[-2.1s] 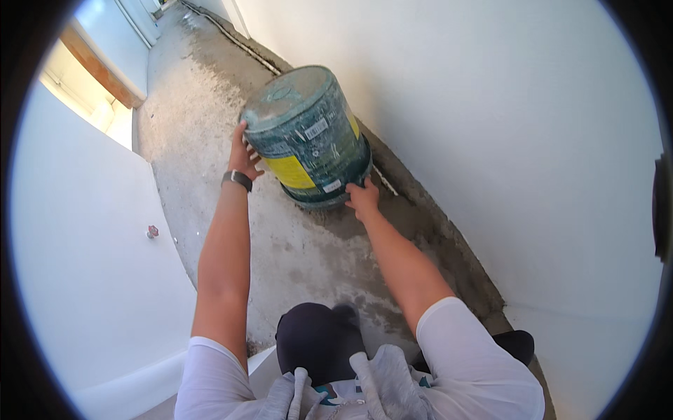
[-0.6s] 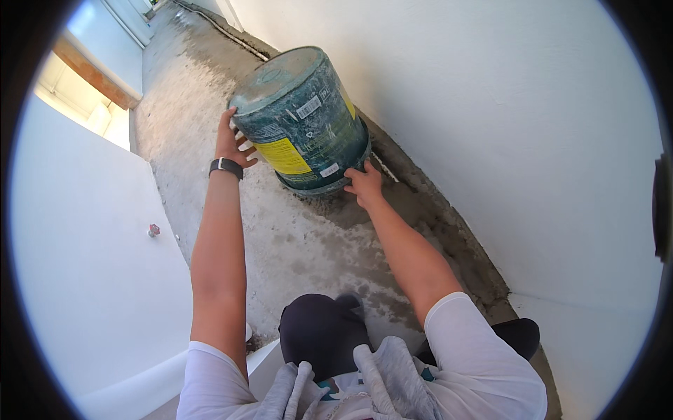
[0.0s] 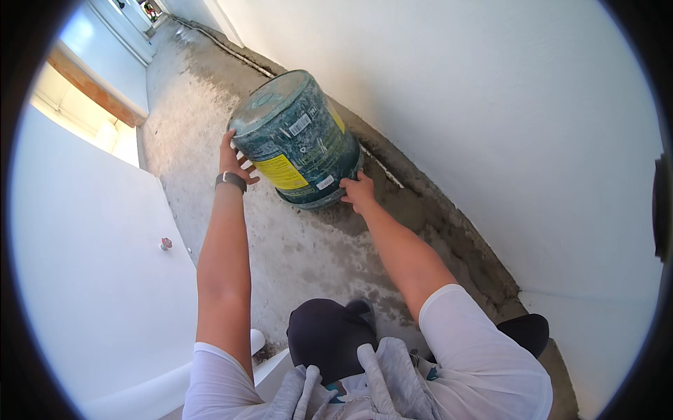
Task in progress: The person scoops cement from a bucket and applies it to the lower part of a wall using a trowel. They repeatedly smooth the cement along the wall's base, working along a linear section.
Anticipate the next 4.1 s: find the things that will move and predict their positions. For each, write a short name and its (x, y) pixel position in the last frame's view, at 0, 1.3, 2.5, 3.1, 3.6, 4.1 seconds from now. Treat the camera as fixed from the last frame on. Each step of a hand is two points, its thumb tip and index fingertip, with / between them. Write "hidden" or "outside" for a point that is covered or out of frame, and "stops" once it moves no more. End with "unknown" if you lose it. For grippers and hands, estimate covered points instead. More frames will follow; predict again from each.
green bucket with yellow label: (296, 139) (201, 217) (204, 233) stops
trowel with pale wooden handle: hidden hidden hidden (465, 298) (434, 274) (400, 247)
left hand: (232, 128)/(240, 146) (290, 257)/(297, 252) (338, 179)/(334, 172) (294, 197)/(286, 186) (346, 256)/(348, 265) (263, 257)/(247, 279)
right hand: (342, 182)/(359, 170) (223, 266)/(206, 261) (346, 156)/(338, 171) (442, 268)/(460, 258) (462, 301)/(472, 295) (401, 258)/(410, 250)

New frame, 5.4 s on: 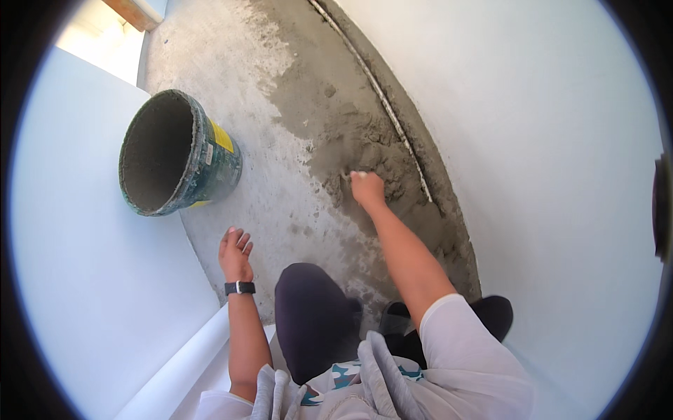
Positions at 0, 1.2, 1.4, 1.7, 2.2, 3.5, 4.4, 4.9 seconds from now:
trowel with pale wooden handle: (346, 175) (422, 184) (390, 188) (384, 196) (389, 189) (382, 195) (375, 177) (377, 185)
left hand: (232, 229)/(233, 228) (393, 90)/(341, 74) (306, 78)/(280, 80) (294, 81)/(268, 74) (313, 85)/(279, 72) (256, 81)/(232, 85) (270, 72)/(243, 75) (299, 79)/(269, 74)
right hand: (353, 176)/(357, 189) (404, 195)/(404, 201) (386, 199)/(395, 203) (386, 207)/(398, 213) (386, 201)/(393, 215) (393, 195)/(406, 192) (385, 180)/(400, 189) (388, 185)/(403, 192)

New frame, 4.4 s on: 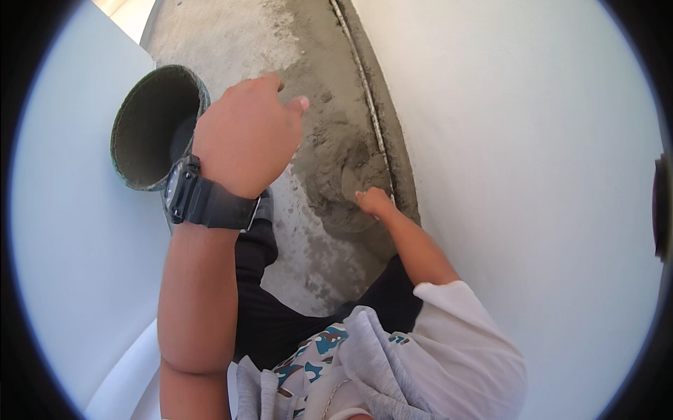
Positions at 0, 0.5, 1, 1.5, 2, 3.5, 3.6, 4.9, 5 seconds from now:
trowel with pale wooden handle: (351, 187) (351, 194) (376, 137) (394, 199) (359, 217) (396, 254) (397, 260) (344, 233) (350, 227)
left hand: (300, 100)/(271, 89) (324, 114)/(295, 97) (322, 142)/(300, 119) (380, 122)/(355, 103) (368, 121)/(341, 100) (393, 161)/(379, 143) (389, 158)/(375, 142) (366, 138)/(351, 128) (365, 139)/(350, 128)
right hand: (359, 190)/(371, 200) (361, 195)/(373, 204) (387, 161)/(390, 155) (389, 222)/(398, 220) (351, 227)/(358, 231) (373, 251)/(369, 257) (374, 254)/(368, 260) (346, 239)/(360, 237) (351, 235)/(365, 233)

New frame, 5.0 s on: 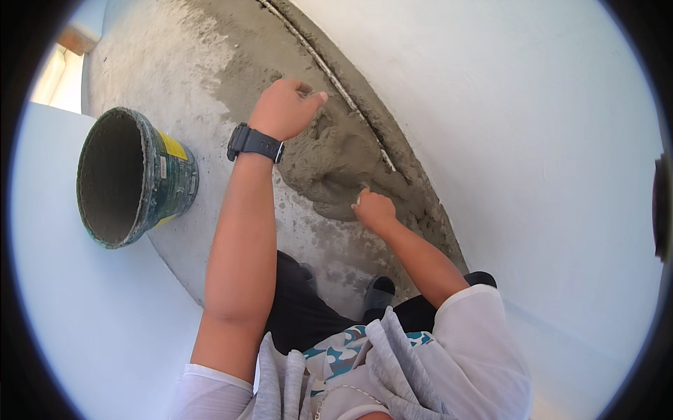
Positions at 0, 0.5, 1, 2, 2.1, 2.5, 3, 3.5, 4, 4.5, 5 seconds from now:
trowel with pale wooden handle: (350, 199) (394, 211) (336, 169) (347, 170) (358, 160) (348, 172) (343, 175) (361, 178) (366, 218) (375, 165) (333, 169)
left hand: (324, 95)/(304, 92) (328, 91)/(309, 89) (320, 87)/(300, 85) (304, 77)/(291, 80) (299, 76)/(287, 81) (286, 72)/(277, 79) (275, 76)/(266, 79) (283, 77)/(272, 79) (290, 65)/(269, 65) (287, 66)/(269, 67) (295, 63)/(282, 67)
right hand: (354, 207)/(368, 200) (382, 225)/(390, 226) (329, 182)/(332, 188) (344, 180)/(358, 179) (352, 172)/(367, 173) (348, 181)/(366, 189) (345, 173)/(360, 184) (365, 195)/(379, 196) (371, 229)/(382, 216) (378, 162)/(383, 174) (341, 179)/(342, 190)

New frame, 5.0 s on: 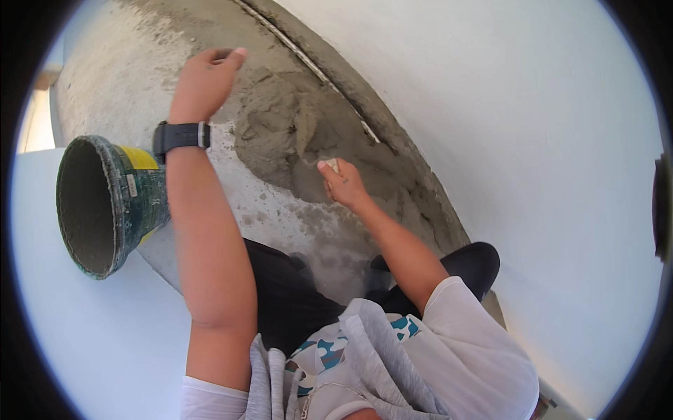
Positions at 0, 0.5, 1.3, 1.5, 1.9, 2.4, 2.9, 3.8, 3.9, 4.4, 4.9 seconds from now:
trowel with pale wooden handle: (310, 150) (358, 217) (399, 234) (417, 214) (419, 218) (409, 204) (324, 211) (325, 180) (291, 202) (352, 159) (357, 197)
left hand: (242, 46)/(232, 52) (281, 38)/(265, 41) (362, 41)/(338, 35) (368, 40)/(345, 38) (387, 41)/(361, 34) (417, 60)/(404, 25) (370, 15)/(335, 4) (318, 42)/(292, 31) (327, 43)/(301, 31) (321, 46)/(298, 33) (326, 49)/(303, 34)
right hand: (320, 160)/(323, 171) (369, 225)/(378, 218) (403, 240)/(408, 233) (413, 225)/(417, 223) (420, 228)/(423, 226) (415, 216)/(419, 212) (343, 217)/(349, 209) (330, 186)/(335, 202) (307, 210)/(319, 217) (363, 174)/(369, 190) (356, 196)/(366, 198)

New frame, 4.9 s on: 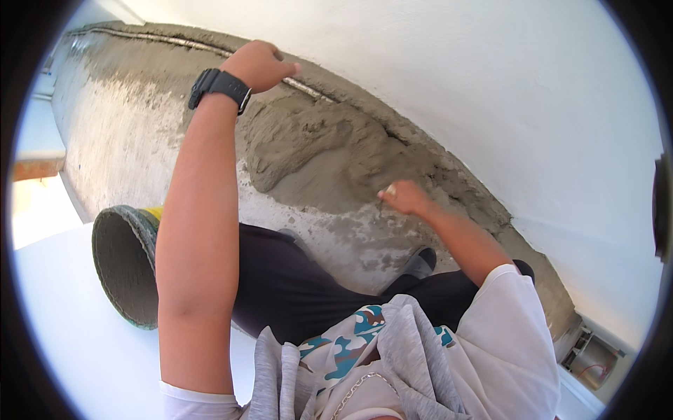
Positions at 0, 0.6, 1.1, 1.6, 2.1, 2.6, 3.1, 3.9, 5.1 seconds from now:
trowel with pale wooden handle: (381, 197) (404, 176) (405, 156) (484, 218) (470, 242) (474, 235) (488, 234) (488, 234) (480, 227)
left hand: (298, 69)/(274, 62) (387, 63)/(357, 49) (342, 76)/(320, 64) (327, 84)/(309, 78) (315, 89)/(302, 84) (257, 94)/(246, 88) (259, 107)/(252, 99) (253, 106)/(249, 104) (254, 110)/(247, 104)
right hand: (379, 196)/(390, 195) (413, 188)/(422, 181) (416, 173)/(427, 167) (488, 221)/(490, 227) (473, 244)/(476, 250) (479, 240)/(473, 250) (486, 231)/(473, 238) (491, 233)/(481, 235) (484, 229)/(472, 227)

